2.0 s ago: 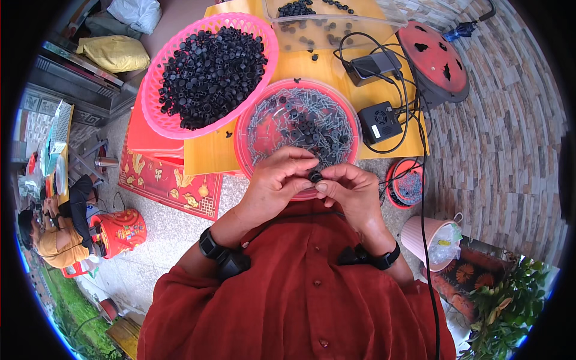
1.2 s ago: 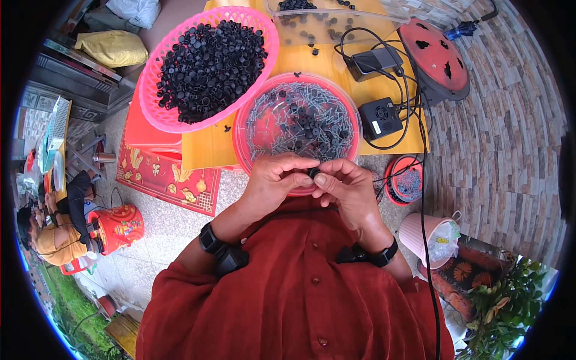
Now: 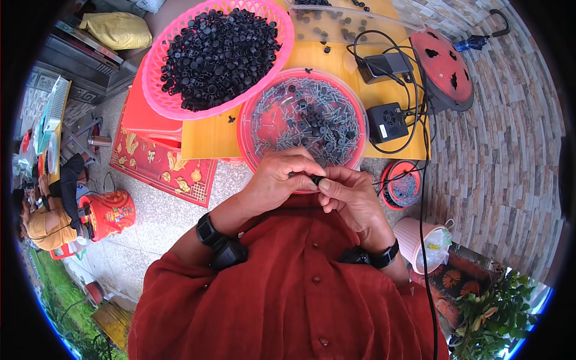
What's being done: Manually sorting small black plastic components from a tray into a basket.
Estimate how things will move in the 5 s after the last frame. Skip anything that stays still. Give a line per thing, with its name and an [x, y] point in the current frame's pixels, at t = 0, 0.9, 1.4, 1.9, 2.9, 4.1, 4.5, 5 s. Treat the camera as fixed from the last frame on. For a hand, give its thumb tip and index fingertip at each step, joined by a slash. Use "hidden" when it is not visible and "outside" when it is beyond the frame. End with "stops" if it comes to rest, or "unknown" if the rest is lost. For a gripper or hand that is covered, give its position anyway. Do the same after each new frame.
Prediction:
small black plastic cap: [317, 180] [320, 170] [296, 23] hidden hidden hidden hidden hidden
small black plastic insert with metal pin: hidden hidden hidden hidden hidden [346, 144] [340, 145] [326, 145]
left hand: [313, 181]/[321, 173] [317, 174]/[323, 163] [290, 22]/[293, 23] [335, 75]/[331, 73] [292, 125]/[300, 127] [341, 153]/[346, 125] [336, 153]/[347, 129] [322, 153]/[332, 126]
right hand: [325, 180]/[320, 175] [328, 174]/[317, 174] [341, 172]/[329, 169] [350, 157]/[341, 152] [323, 146]/[322, 141] [352, 144]/[352, 138] [345, 148]/[348, 142] [339, 147]/[340, 142]

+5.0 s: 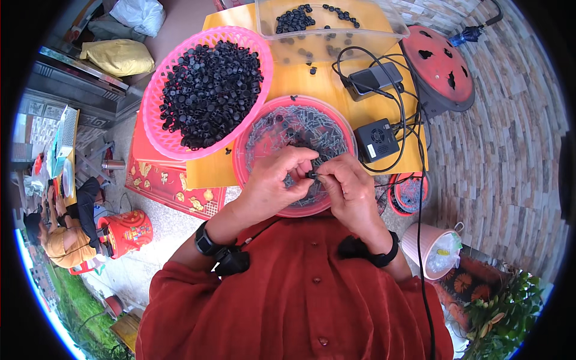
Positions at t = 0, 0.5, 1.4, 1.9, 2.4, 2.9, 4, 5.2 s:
small black plastic cap: hidden hidden hidden [256, 94] [285, 123] [313, 152] [325, 177] [281, 148]
small black plastic insert with metal pin: [311, 174] [316, 174] [330, 171] [338, 172] [344, 175] [334, 167] [331, 181] [333, 176]
left hand: [309, 181]/[315, 156] [313, 181]/[316, 155] [241, 96]/[241, 85] [254, 105]/[249, 95] [300, 142]/[305, 131] [311, 161]/[314, 151] [324, 185]/[324, 171] [278, 157]/[276, 143]
right hand: [324, 175]/[324, 170] [333, 168]/[321, 169] [341, 170]/[334, 165] [348, 172]/[343, 167] [352, 175]/[347, 170] [337, 174]/[337, 162] [333, 187]/[334, 178] [338, 181]/[338, 171]

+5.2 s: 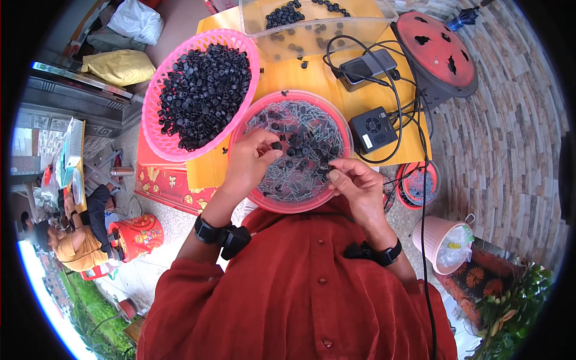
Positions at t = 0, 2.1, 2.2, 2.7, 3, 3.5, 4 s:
small black plastic cap: [276, 145] [312, 161] stops
left hand: [274, 154]/[271, 140] [302, 163]/[311, 151] [303, 164]/[311, 152] [307, 169]/[315, 156] [311, 171]/[319, 158] [315, 174]/[319, 155] [316, 176]/[318, 155]
right hand: [333, 174]/[332, 163] [322, 172]/[325, 166] [323, 172]/[325, 166] [322, 174]/[323, 168] [325, 172]/[325, 168] [324, 169]/[326, 166] [323, 169]/[321, 171]

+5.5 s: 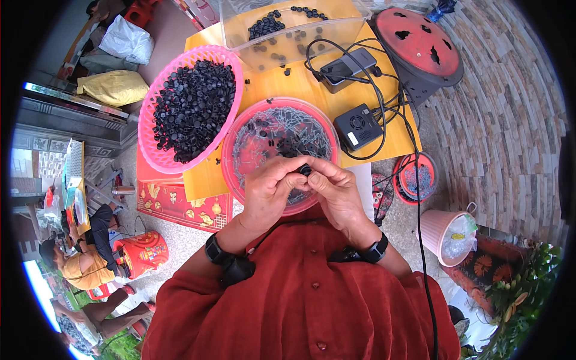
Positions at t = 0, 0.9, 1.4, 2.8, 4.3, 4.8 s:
right hand: [313, 175]/[305, 159] [313, 175]/[319, 158] [308, 182]/[312, 174] [312, 179]/[311, 173] [303, 177]/[301, 166] [302, 175]/[303, 159]

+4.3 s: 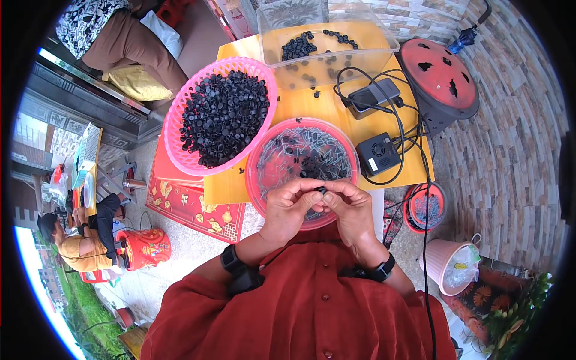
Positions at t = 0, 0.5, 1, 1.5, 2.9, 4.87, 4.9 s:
right hand: [324, 195]/[323, 183] [323, 192]/[326, 177] [325, 198]/[324, 170] [329, 200]/[326, 175] [339, 199]/[341, 187] [336, 201]/[337, 194] [335, 202]/[336, 195]

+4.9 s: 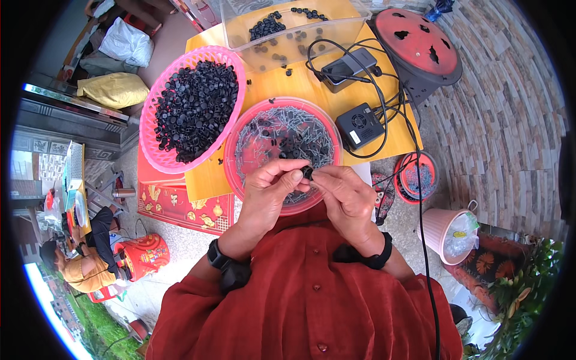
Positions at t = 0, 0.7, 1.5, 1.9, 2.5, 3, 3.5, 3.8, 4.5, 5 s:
small black plastic cap: [308, 173] [309, 178] [310, 174] [311, 172] [313, 170] [310, 177] [309, 191] [308, 188] [257, 23] hidden
left hand: [299, 172]/[305, 162] [307, 186]/[309, 169] [308, 183]/[311, 167] [301, 170]/[310, 160] [304, 170]/[312, 158] [305, 178]/[311, 168] [305, 193]/[311, 185] [302, 188]/[309, 180] [251, 26]/[251, 20] [287, 119]/[287, 114]
right hand: [318, 183]/[318, 175] [317, 180]/[319, 178] [317, 177]/[315, 162] [315, 179]/[317, 161] [324, 174]/[322, 165] [321, 177]/[316, 172] [313, 195]/[307, 178] [311, 193]/[306, 170] [319, 185]/[316, 177] [320, 171]/[319, 162]

